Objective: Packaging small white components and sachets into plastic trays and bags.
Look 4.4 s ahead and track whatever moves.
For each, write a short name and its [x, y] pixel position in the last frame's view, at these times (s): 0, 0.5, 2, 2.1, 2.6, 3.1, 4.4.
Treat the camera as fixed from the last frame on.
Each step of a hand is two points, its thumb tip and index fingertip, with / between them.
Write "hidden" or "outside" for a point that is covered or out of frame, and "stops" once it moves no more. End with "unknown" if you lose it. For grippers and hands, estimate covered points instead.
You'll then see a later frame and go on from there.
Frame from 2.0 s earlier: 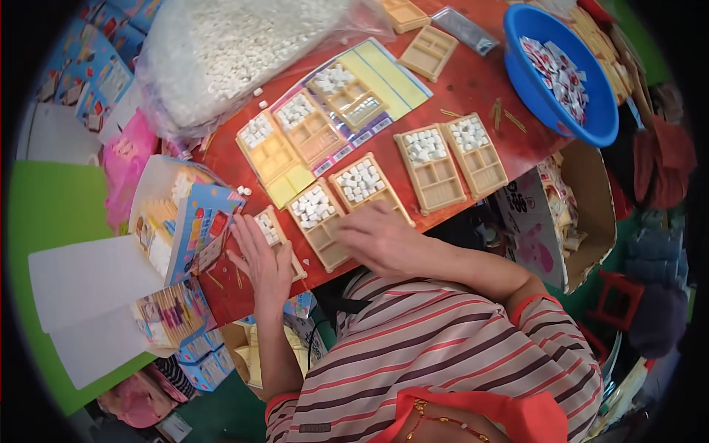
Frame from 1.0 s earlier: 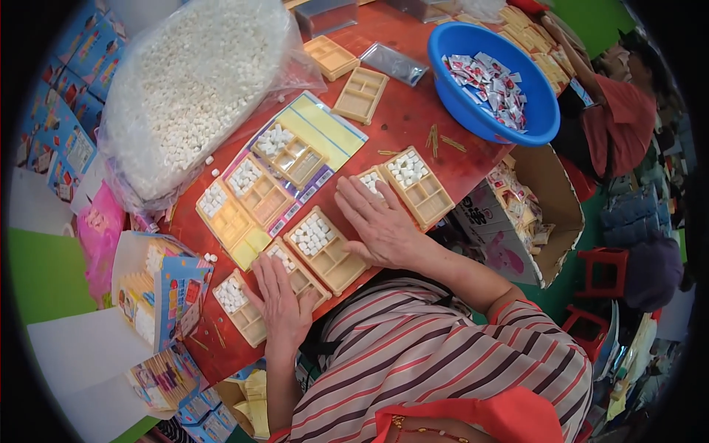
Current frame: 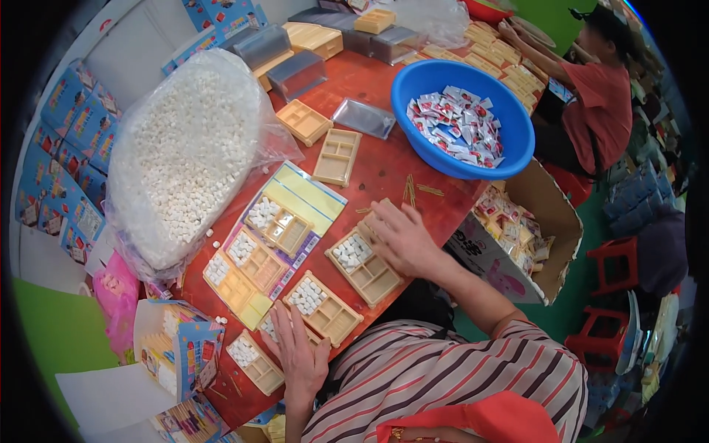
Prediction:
left hand: [327, 340]/[291, 308] [333, 343]/[315, 320] [245, 263]/[212, 255] [245, 261]/[213, 250] [243, 269]/[214, 251] [285, 317]/[267, 295] [277, 368]/[259, 355]
right hand: [378, 247]/[371, 217] [387, 193]/[381, 189] [266, 251]/[251, 212] [266, 251]/[251, 212] [266, 241]/[247, 214] [342, 176]/[343, 174] [198, 280]/[193, 280]

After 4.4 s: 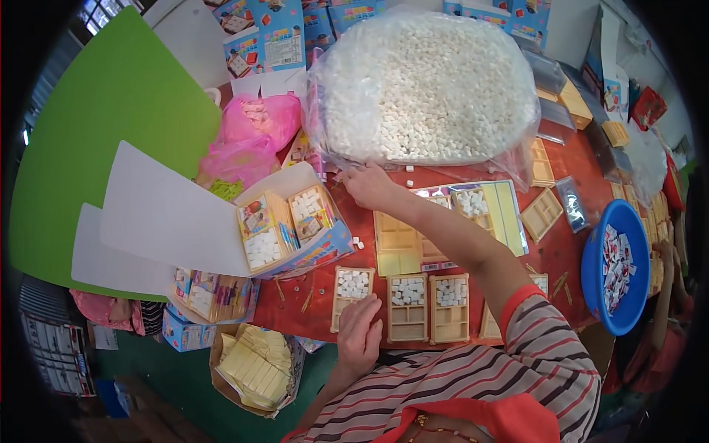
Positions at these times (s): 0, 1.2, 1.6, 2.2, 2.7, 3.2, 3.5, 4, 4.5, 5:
small pink plastic piece: hidden [382, 254] [377, 292] [373, 304] [344, 319] [349, 322] stops
left hand: [377, 323]/[378, 303] [378, 255]/[389, 242] [359, 312]/[365, 295] [344, 329]/[346, 312] [315, 318]/[308, 305] [312, 318]/[307, 313] [312, 332]/[301, 319] [318, 335]/[309, 313] [319, 341]/[318, 326] [304, 336]/[307, 329]
right hand: [355, 189]/[349, 184] [389, 262]/[390, 262] [381, 297]/[382, 301] [375, 308]/[381, 308] [356, 328]/[359, 321] [309, 296]/[302, 289] [307, 300]/[294, 291] [326, 306]/[316, 300] [320, 304]/[319, 300] [403, 320]/[404, 318]

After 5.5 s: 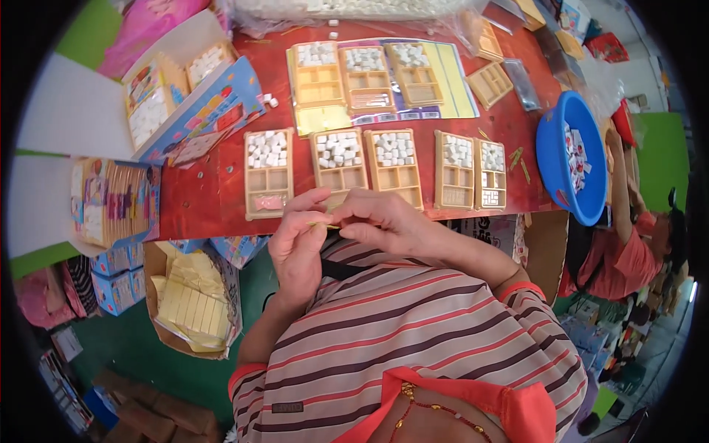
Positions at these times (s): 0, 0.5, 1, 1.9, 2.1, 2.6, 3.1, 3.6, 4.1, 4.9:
left hand: [323, 229]/[329, 221] [295, 216]/[302, 194] [232, 205]/[229, 192] [234, 201]/[228, 188] [223, 204]/[217, 191] [224, 198]/[218, 183] [236, 199]/[229, 185] stops
right hand: [347, 233]/[336, 220] [419, 203]/[418, 197] [326, 100]/[326, 96] [283, 49]/[281, 47] [358, 76]/[360, 74] [462, 200]/[469, 195] [355, 59]/[350, 54] [290, 42]/[293, 41] [305, 43]/[309, 41] [304, 96]/[308, 88]

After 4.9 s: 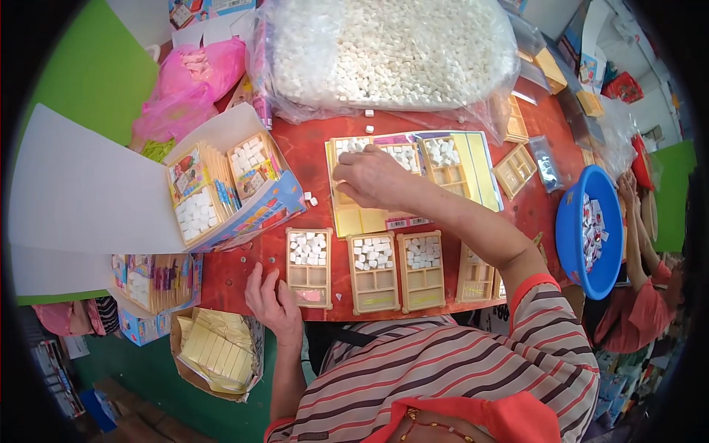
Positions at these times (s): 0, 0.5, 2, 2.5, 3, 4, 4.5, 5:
small white cylindrical piece: [314, 202] [308, 194] hidden hidden [314, 187] stops
left hand: [279, 284]/[273, 271] [280, 284]/[274, 271] [321, 269]/[320, 241] [313, 271]/[313, 243] [316, 277]/[313, 250] [260, 233]/[239, 201] [328, 296]/[312, 268] [320, 313]/[311, 284]
right hand: [343, 193]/[346, 184] [316, 198]/[316, 191] [330, 209]/[322, 206] [321, 215]/[324, 212] [354, 172]/[358, 170] [325, 205]/[314, 202] [337, 210]/[329, 207] [344, 261]/[333, 252]

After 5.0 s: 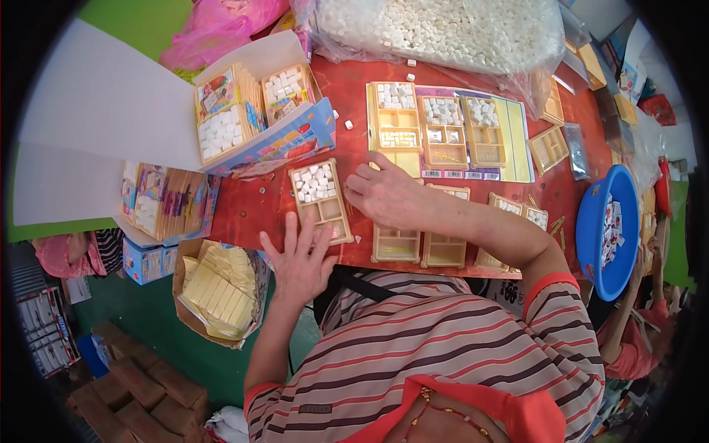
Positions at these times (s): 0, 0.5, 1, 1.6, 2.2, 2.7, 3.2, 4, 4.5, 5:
left hand: [333, 258]/[329, 225] [326, 277]/[325, 269] [349, 282]/[353, 287] [409, 259]/[409, 252] [356, 198]/[362, 182] [356, 181]/[359, 179] [332, 179]/[335, 179] [507, 264]/[509, 264] [517, 248]/[520, 247] [494, 269]/[505, 264]
right hand: [367, 205]/[357, 193] [366, 253]/[352, 238] [363, 276]/[350, 260] [445, 256]/[438, 244] [499, 150]/[498, 146] [510, 160]/[509, 147] [553, 231]/[554, 222] [539, 258]/[540, 252] [531, 269]/[534, 263] [547, 237]/[549, 237]

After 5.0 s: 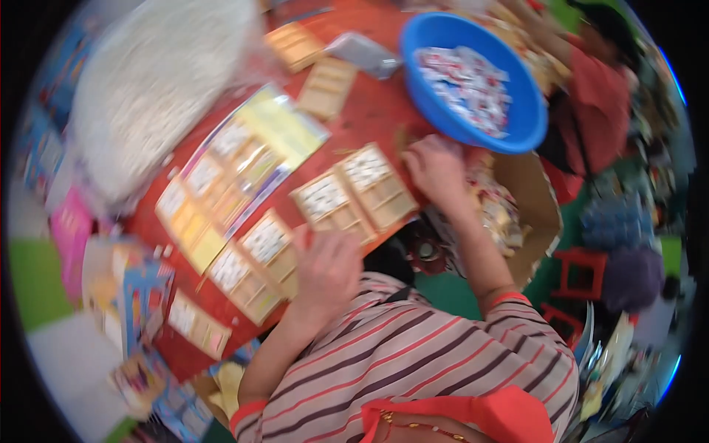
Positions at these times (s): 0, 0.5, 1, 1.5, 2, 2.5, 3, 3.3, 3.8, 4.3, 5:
left hand: [356, 251]/[360, 238] [360, 273]/[361, 264] [342, 289]/[346, 278] [338, 287]/[343, 276] [341, 284]/[346, 271] [283, 258]/[280, 244] [81, 271]/[71, 259] [51, 199]/[52, 198] [95, 215]/[93, 211] [101, 213]/[103, 212] [99, 222]/[100, 222]
right hand: [413, 156]/[417, 154] [433, 147]/[436, 145] [435, 156]/[434, 155] [439, 167]/[442, 166] [420, 205]/[422, 202] [325, 177]/[317, 171] [124, 206]/[114, 206] [122, 202]/[112, 203] [249, 107]/[228, 99] unknown

